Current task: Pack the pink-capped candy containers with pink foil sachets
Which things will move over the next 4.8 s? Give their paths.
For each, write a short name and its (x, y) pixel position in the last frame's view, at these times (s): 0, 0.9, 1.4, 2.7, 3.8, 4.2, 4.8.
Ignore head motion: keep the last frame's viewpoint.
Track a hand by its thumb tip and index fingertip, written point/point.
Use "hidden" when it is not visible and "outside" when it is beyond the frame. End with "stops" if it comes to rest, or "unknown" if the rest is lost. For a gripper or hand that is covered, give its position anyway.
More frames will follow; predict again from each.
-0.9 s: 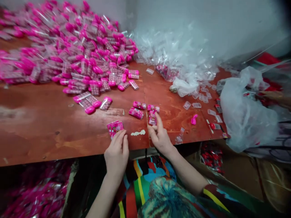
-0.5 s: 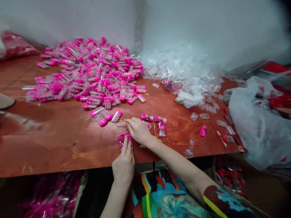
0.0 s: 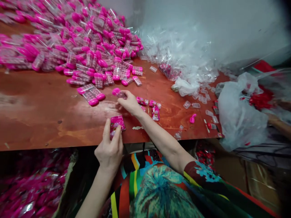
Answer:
pink-capped candy container: (120, 93) (144, 125) (148, 120) (148, 133) (150, 138) (145, 140) (149, 137)
pink foil sachet: (118, 124) (132, 128) (135, 129) (136, 128) (139, 131) (141, 130) (138, 130)
left hand: (120, 135)/(121, 125) (140, 131)/(137, 140) (139, 128)/(135, 136) (140, 128)/(140, 133) (145, 131)/(144, 138) (143, 131)/(144, 138) (140, 130)/(139, 137)
right hand: (119, 100)/(118, 94) (138, 132)/(140, 122) (146, 123)/(146, 118) (148, 136)/(145, 126) (150, 143)/(150, 133) (146, 146)/(142, 136) (147, 141)/(145, 130)

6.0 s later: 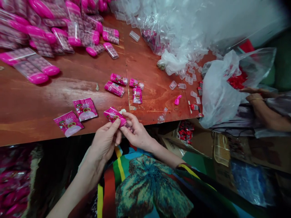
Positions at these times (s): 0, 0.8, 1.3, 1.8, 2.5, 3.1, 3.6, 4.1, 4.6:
pink-capped candy container: (125, 123) (120, 118) (128, 92) stops
pink foil sachet: (115, 116) (117, 117) (128, 92) stops
pink foil sachet: (69, 124) (69, 124) (63, 127) (81, 124) (111, 101) (90, 90) (81, 75) (88, 58) (95, 58)
pink foil sachet: (85, 109) (85, 109) (85, 109) (85, 109) (78, 106) stops
left hand: (123, 120)/(122, 130) (123, 120)/(121, 129) (73, 135)/(78, 148) (86, 139)/(90, 138) (94, 111)/(72, 100) (98, 87)/(94, 99) (91, 68)/(88, 80) (95, 47)/(90, 60) (97, 49)/(94, 56)
right hand: (120, 129)/(120, 114) (121, 128)/(119, 115) (111, 126)/(108, 111) (86, 130)/(85, 113) (115, 101)/(116, 104) (99, 88)/(96, 83) (91, 73)/(84, 69) (95, 55)/(88, 53) (103, 48)/(102, 50)

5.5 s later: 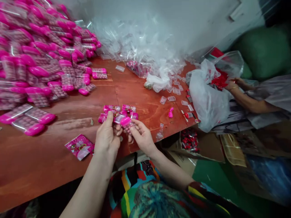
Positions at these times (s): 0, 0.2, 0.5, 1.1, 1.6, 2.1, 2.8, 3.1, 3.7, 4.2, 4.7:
pink-capped candy container: (128, 124) (131, 129) (132, 138) (133, 141) (132, 141) (129, 141) (127, 144) (127, 141) (127, 140) (133, 120) (133, 121)
pink foil sachet: (116, 117) (120, 123) (117, 126) (118, 133) (124, 131) (121, 129) (119, 133) (119, 134) (124, 137) (133, 120) (133, 121)
pink foil sachet: (99, 151) (99, 151) (99, 151) (99, 151) (99, 151) (99, 151) (99, 151) (99, 151) (99, 151) (99, 151) (103, 160)
left hand: (112, 110)/(114, 120) (121, 116)/(122, 129) (125, 125)/(125, 135) (124, 134)/(123, 144) (135, 139)/(135, 147) (133, 141)/(134, 149) (131, 139)/(131, 149) (132, 138)/(130, 147) (133, 143)/(133, 152) (128, 152)/(132, 158) (103, 167)/(108, 176)
right hand: (129, 127)/(128, 121) (135, 133)/(134, 124) (137, 140)/(134, 129) (136, 147)/(136, 133) (135, 148)/(134, 133) (136, 143)/(131, 136) (131, 148)/(129, 137) (132, 153)/(130, 138) (135, 148)/(132, 135) (130, 133)/(140, 114) (110, 167)/(104, 153)

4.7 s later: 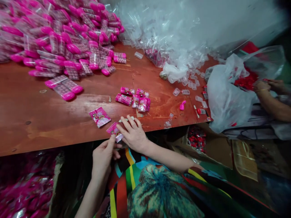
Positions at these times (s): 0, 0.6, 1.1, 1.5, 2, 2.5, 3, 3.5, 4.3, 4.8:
pink-capped candy container: (73, 87) (73, 87) (67, 86) (84, 88) (129, 119) (140, 118) (136, 129) (133, 130) (129, 127) (129, 128)
pink foil sachet: (115, 131) (87, 113) (59, 114) (65, 117) (113, 127) (123, 126) (121, 125) (120, 126) (118, 120) (119, 122)
left hand: (116, 134)/(119, 144) (90, 116)/(93, 127) (65, 113)/(72, 122) (73, 116)/(74, 129) (120, 126)/(120, 132) (124, 123)/(122, 130) (118, 124)/(119, 126) (128, 123)/(127, 134) (128, 123)/(125, 139) (127, 123)/(127, 135)
right hand: (121, 139)/(117, 126) (95, 111)/(89, 102) (68, 89)/(63, 89) (81, 93)/(77, 88) (116, 126)/(117, 120) (140, 117)/(132, 113) (133, 135)/(133, 119) (131, 137)/(130, 122) (128, 135)/(127, 117) (128, 134)/(125, 121)

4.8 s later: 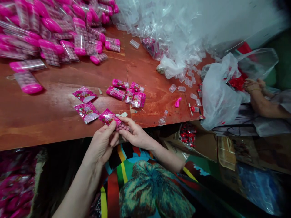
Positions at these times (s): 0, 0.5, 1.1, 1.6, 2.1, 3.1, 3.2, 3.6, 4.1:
pink-capped candy container: (121, 125) (119, 128) (117, 124) (114, 127) (114, 125) (121, 102) stops
pink-capped candy container: (29, 83) (29, 83) (29, 83) (29, 83) (29, 83) (29, 83) (29, 83) (29, 83) (43, 90)
pink foil sachet: (85, 95) (85, 95) (85, 95) (85, 95) (85, 95) (80, 92) (75, 91) (32, 98) (31, 115)
pink foil sachet: (109, 118) (111, 119) (112, 120) (108, 123) (111, 123) (121, 102) stops
left hand: (117, 121)/(118, 134) (120, 121)/(121, 132) (114, 122)/(118, 130) (112, 125)/(117, 131) (116, 124)/(117, 136) (64, 98)/(67, 99) (65, 96)/(65, 95) (34, 98)/(38, 112) (38, 116)/(35, 126)
right hand: (119, 132)/(116, 118) (123, 128)/(120, 118) (119, 132)/(118, 119) (119, 132)/(118, 120) (119, 130)/(116, 119) (80, 88)/(83, 89) (76, 89)/(79, 91) (30, 94)/(24, 90) (36, 87)/(38, 90)

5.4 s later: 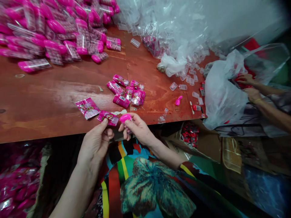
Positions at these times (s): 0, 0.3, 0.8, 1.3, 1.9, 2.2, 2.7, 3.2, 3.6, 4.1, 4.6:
pink-capped candy container: (127, 120) (121, 124) (121, 124) (117, 123) (116, 114) (94, 100) (85, 93) stops
pink foil sachet: (108, 119) (108, 119) (111, 119) (108, 116) (113, 112) (93, 100) (85, 93) stops
pink foil sachet: (88, 108) (88, 108) (88, 108) (88, 108) (88, 108) (86, 109) (87, 108) (77, 107) (78, 113) (80, 109) (61, 106)
left hand: (111, 118)/(109, 124) (112, 119)/(111, 125) (121, 122)/(119, 133) (119, 121)/(119, 130) (124, 123)/(126, 126) (87, 118)/(95, 123) (79, 114)/(84, 125) (80, 110)/(80, 115) (73, 115)/(72, 126) (79, 110)/(77, 119) (52, 102)/(56, 118)
right hand: (125, 121)/(124, 118) (119, 126)/(120, 117) (117, 129)/(117, 115) (120, 129)/(118, 117) (123, 116)/(121, 109) (101, 115)/(98, 101) (93, 120)/(91, 115) (75, 109)/(82, 103) (88, 107)/(84, 101) (89, 109)/(80, 104) (70, 109)/(62, 96)

